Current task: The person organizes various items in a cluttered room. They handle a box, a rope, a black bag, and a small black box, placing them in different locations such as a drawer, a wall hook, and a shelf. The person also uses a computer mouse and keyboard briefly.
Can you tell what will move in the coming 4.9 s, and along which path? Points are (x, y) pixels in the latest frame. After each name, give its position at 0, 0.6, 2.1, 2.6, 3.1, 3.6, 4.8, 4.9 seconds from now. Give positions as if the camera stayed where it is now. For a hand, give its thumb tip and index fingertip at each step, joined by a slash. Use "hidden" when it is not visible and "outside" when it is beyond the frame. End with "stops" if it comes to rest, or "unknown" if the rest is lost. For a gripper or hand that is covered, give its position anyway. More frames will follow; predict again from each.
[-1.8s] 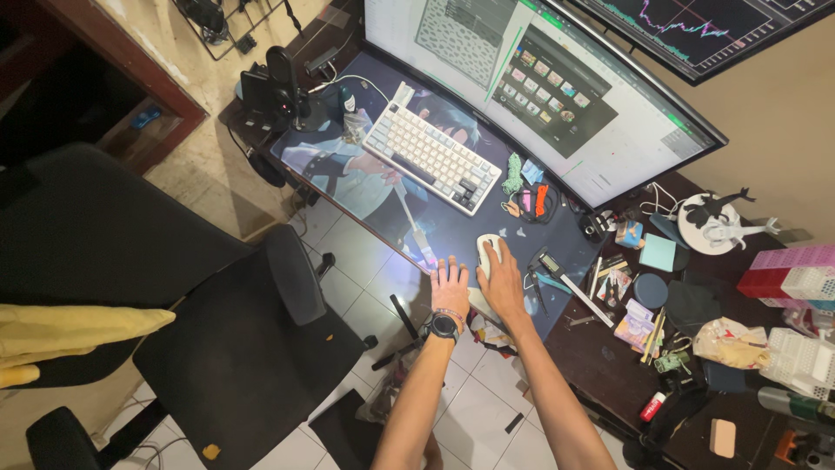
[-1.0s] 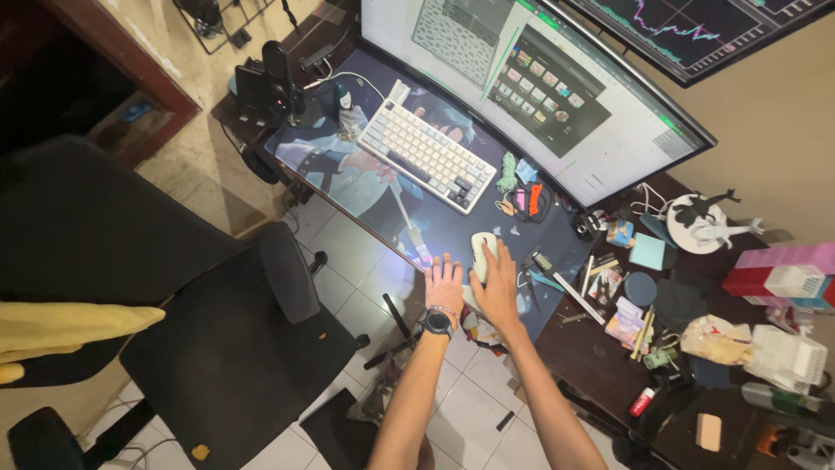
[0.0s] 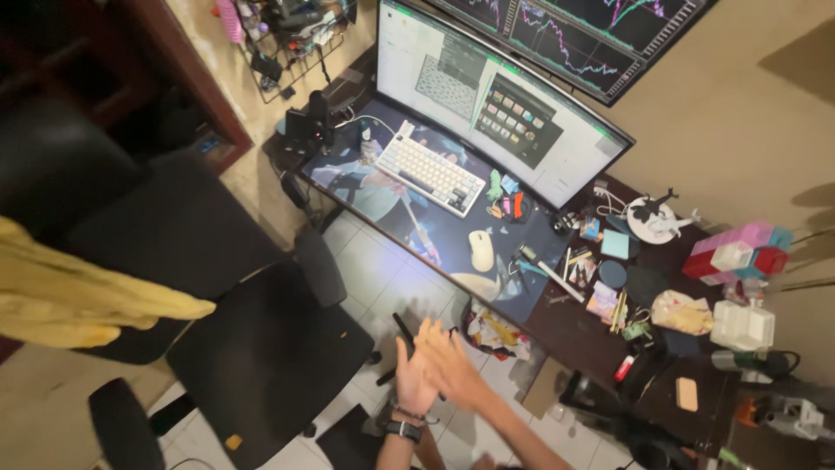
white computer mouse: (481, 251) (481, 251) (483, 243) (487, 241) (490, 241) (493, 238) (489, 243) (487, 243)
left hand: (396, 338)/(431, 318) (384, 386)/(397, 368) (453, 295)/(453, 270) (453, 300)/(451, 273) (454, 301)/(451, 273) (455, 300)/(451, 273) (457, 290)/(449, 270) (458, 289)/(450, 267)
right hand: (426, 371)/(421, 339) (423, 351)/(433, 364) (478, 256)/(481, 233) (483, 253)/(487, 231) (484, 253)/(489, 231) (484, 250)/(494, 224) (479, 260)/(486, 238) (479, 260)/(485, 238)

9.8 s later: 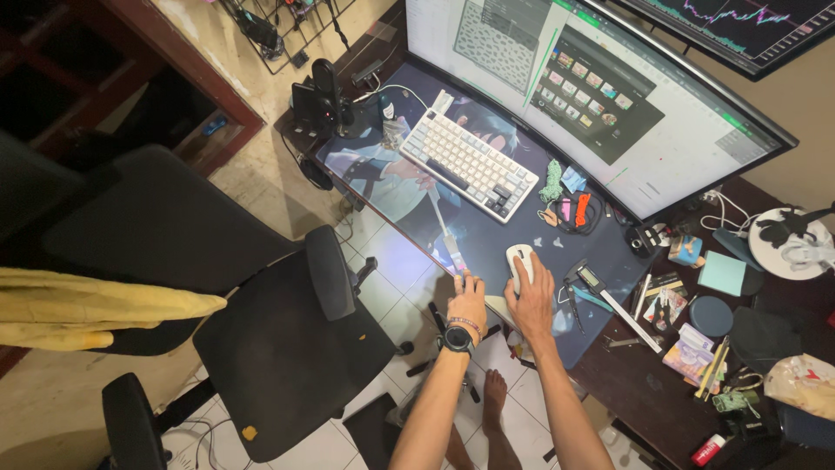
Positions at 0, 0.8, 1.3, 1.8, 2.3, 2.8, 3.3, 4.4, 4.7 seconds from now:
left hand: (478, 321)/(478, 280) (478, 315)/(478, 281) (480, 320)/(477, 280) (453, 358)/(461, 343) (381, 413)/(435, 392) (440, 394)/(457, 374) (491, 314)/(487, 287) (494, 323)/(486, 289) (487, 322)/(483, 288)
right hand: (510, 282)/(517, 257) (511, 283)/(516, 258) (509, 283)/(517, 256) (482, 399)/(483, 366) (419, 451)/(412, 407) (510, 340)/(515, 313) (519, 289)/(526, 257) (526, 281)/(532, 251) (527, 288)/(540, 253)

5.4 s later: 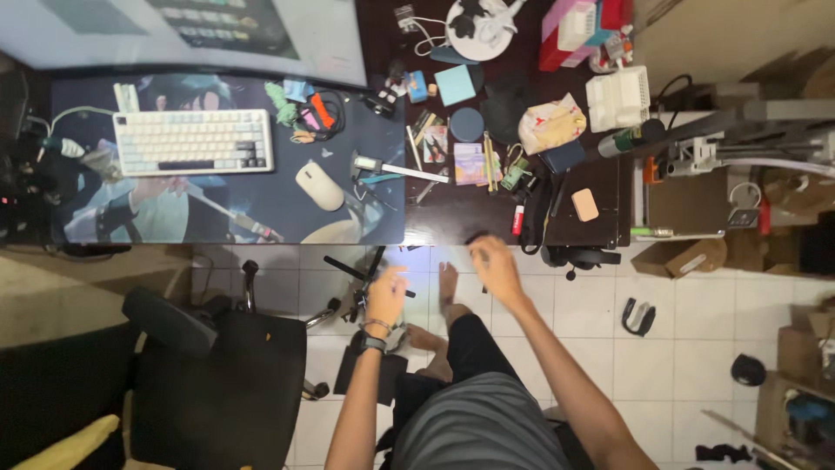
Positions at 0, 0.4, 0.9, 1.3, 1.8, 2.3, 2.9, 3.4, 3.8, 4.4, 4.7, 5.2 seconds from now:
bunch of yellow pens and craft tools: (491, 162) (491, 162) (490, 154) (495, 154) (504, 163) (510, 186) (546, 191) (612, 206) (680, 160) (639, 94) (652, 74) (665, 83)
purple banknote: (471, 163) (471, 163) (466, 168) (460, 185) (454, 195) stops
thin black pen: (558, 196) (558, 196) (558, 196) (558, 196) (558, 196) (560, 185) (538, 197) hidden hidden hidden hidden hidden
small white plastic tray: (604, 102) (604, 102) (604, 102) (604, 102) (604, 102) (604, 102) (604, 102) (604, 102) (611, 90) (595, 85) (586, 88) (607, 81)
left hand: (400, 275)/(403, 268) (441, 229)/(446, 228) (470, 180)/(465, 167) (479, 192)/(465, 167) (506, 179)/(497, 171) (513, 196)/(512, 192) (544, 211)/(543, 194) (595, 171)/(599, 162) (632, 115)/(636, 102) (607, 109)/(606, 106) (594, 111)/(594, 108) (612, 106)/(614, 99)
right hand: (474, 249)/(471, 246) (471, 166)/(484, 162) (480, 189)/(483, 179) (503, 179)/(507, 177) (505, 189)/(509, 183) (568, 188)/(575, 189) (549, 198)/(553, 199) (608, 209)/(601, 203) (676, 167)/(674, 155) (637, 98)/(639, 88) (648, 84)/(649, 78) (650, 97)/(655, 97)

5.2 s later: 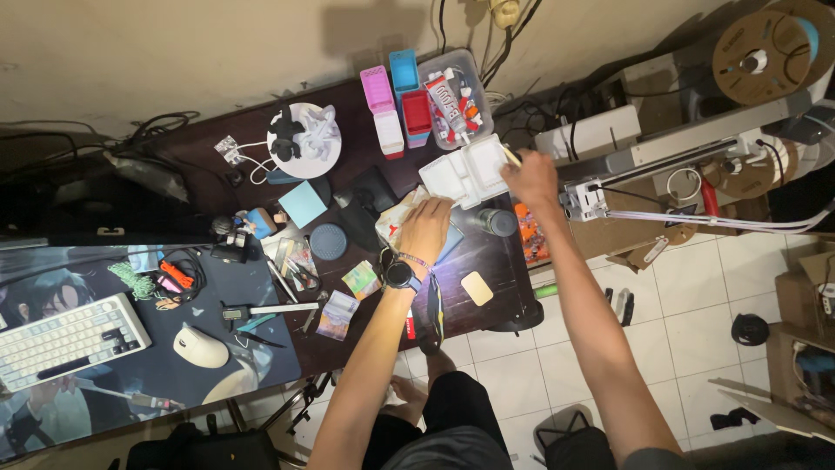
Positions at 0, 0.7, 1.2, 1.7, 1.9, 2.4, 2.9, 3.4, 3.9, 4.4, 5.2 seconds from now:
bunch of yellow pens and craft tools: (511, 157) (483, 162) (497, 125) (461, 99) (461, 101) (461, 101) (461, 101) (461, 101) (461, 101) (461, 101) hidden
small white plastic tray: (441, 179) (429, 176) (452, 172) (456, 175) (457, 174) (457, 172) (486, 161) (475, 166) (458, 171) stops
white perforated plastic basket: (485, 164) (485, 164) (485, 164) (485, 164) (485, 164) (485, 164) (496, 166) (504, 161) (485, 163) (479, 169) (479, 169)
left hand: (448, 213)/(450, 203) (439, 211)/(441, 199) (458, 208)/(465, 194) (454, 207)/(460, 193) (454, 206)/(461, 194) (450, 184)/(427, 163) (479, 175)/(468, 160) (475, 212)/(478, 190) (465, 203)/(467, 172) (448, 262)/(452, 250) (293, 318)/(298, 313)
right hand: (506, 167)/(514, 163) (476, 172)/(483, 171) (491, 143)/(497, 125) (470, 112)/(473, 83) (475, 110)/(472, 86) (483, 159)/(482, 160) (503, 167)/(502, 156) (520, 161)/(516, 157) (500, 161)/(501, 154) (520, 232)/(515, 223) (307, 317)/(304, 305)

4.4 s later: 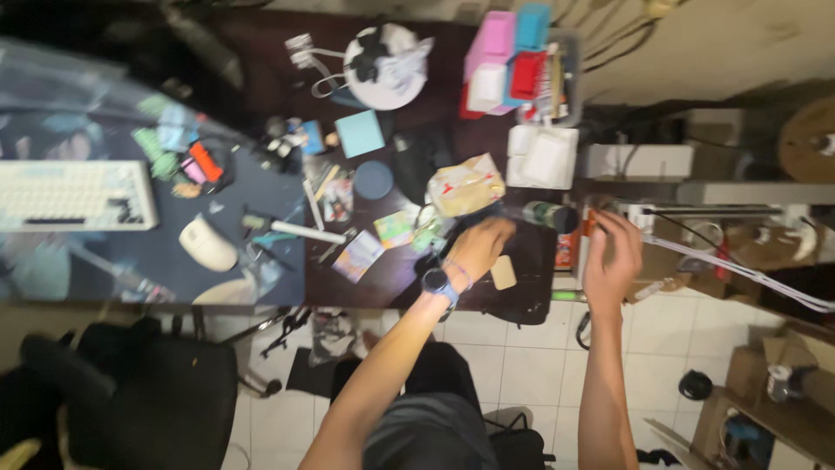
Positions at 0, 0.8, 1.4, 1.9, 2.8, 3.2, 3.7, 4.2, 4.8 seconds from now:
digital caliper: (295, 230) (293, 230) (361, 234) (599, 133) hidden hidden hidden hidden hidden
teal-handled tool: (274, 239) (274, 239) (274, 239) (274, 239) (274, 239) (274, 239) (274, 239) (285, 234) (290, 227)
black tweezers: (275, 260) (275, 260) (275, 260) (275, 260) (273, 256) (271, 254) (278, 255) (280, 251) (281, 244)
left hand: (500, 238)/(508, 227) (311, 247)/(315, 243) (369, 255)/(365, 252) (490, 232)/(497, 225) (292, 261)/(292, 258) (284, 263)/(273, 267) (257, 256)/(250, 255) (268, 264)/(272, 265) (271, 235)/(277, 233)
right hand: (598, 229)/(594, 219) (336, 248)/(336, 236) (386, 275)/(386, 261) (604, 181)/(611, 184) (456, 209)/(456, 202) (355, 303)/(354, 297) (322, 283)/(313, 273) (298, 247)/(299, 235) (320, 222)/(331, 213)

